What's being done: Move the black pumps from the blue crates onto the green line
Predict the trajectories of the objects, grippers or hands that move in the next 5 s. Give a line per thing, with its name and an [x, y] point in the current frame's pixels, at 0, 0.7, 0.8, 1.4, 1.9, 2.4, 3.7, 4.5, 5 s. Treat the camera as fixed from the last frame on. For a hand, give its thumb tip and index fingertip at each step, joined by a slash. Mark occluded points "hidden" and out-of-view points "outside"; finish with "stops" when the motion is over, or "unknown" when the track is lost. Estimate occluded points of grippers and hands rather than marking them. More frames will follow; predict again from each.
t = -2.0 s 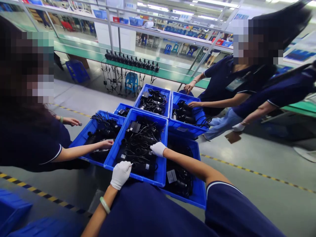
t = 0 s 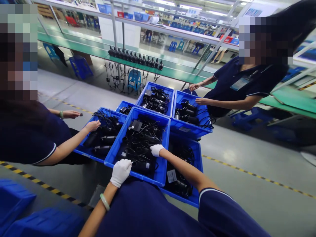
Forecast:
wad of peeled sticker scraps: [132, 163] [131, 161] [130, 159] [129, 169] [125, 168] stops
left hand: [131, 161]/[130, 163] [130, 161]/[130, 162] [129, 159]/[131, 159] [130, 168]/[133, 166] [125, 166]/[127, 170] stops
right hand: [151, 151]/[152, 151] [151, 147]/[151, 148] [147, 145]/[146, 148] [132, 169]/[131, 172] [150, 162]/[150, 163] stops

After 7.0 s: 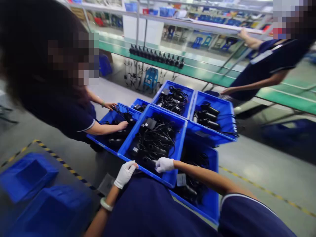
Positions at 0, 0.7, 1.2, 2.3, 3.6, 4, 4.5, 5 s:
small white sticker: hidden hidden hidden hidden hidden hidden [148, 154] [138, 164]
right hand: [158, 168]/[160, 170] [158, 163]/[159, 163] [158, 161]/[159, 162] [157, 163]/[159, 164] [158, 158]/[159, 160] [157, 160]/[159, 162] [150, 153]/[149, 157] [139, 167]/[141, 165]

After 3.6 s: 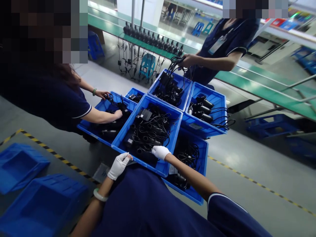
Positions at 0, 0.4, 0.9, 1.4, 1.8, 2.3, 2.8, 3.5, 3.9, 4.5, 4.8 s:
small white sticker: hidden hidden [142, 146] [132, 157] hidden hidden hidden hidden hidden hidden hidden
left hand: [130, 155]/[131, 161] [130, 155]/[131, 160] [133, 152]/[134, 158] [132, 154]/[134, 159] [125, 151]/[127, 158] [126, 148]/[127, 157] [127, 148]/[128, 156] [126, 152]/[128, 159] stops
right hand: [152, 150]/[153, 152] [151, 151]/[152, 153] [144, 145]/[143, 149] [132, 160]/[134, 157] [129, 140]/[130, 140] [131, 139]/[130, 141] [131, 138]/[130, 142] [132, 141]/[130, 141] stops

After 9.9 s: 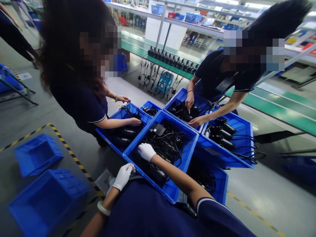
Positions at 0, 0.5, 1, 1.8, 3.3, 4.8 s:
wad of peeled sticker scraps: [133, 167] [134, 168] [132, 168] [131, 168] [140, 168] [140, 162]
left hand: [133, 163]/[134, 170] [133, 164]/[134, 171] [131, 164]/[133, 172] [131, 162]/[133, 170] [141, 162]/[140, 168] [143, 158]/[140, 162]
right hand: [139, 149]/[141, 148] [139, 148]/[141, 147] [140, 150]/[141, 150] [141, 147]/[141, 147] [176, 137]/[176, 138] [182, 138]/[179, 137]

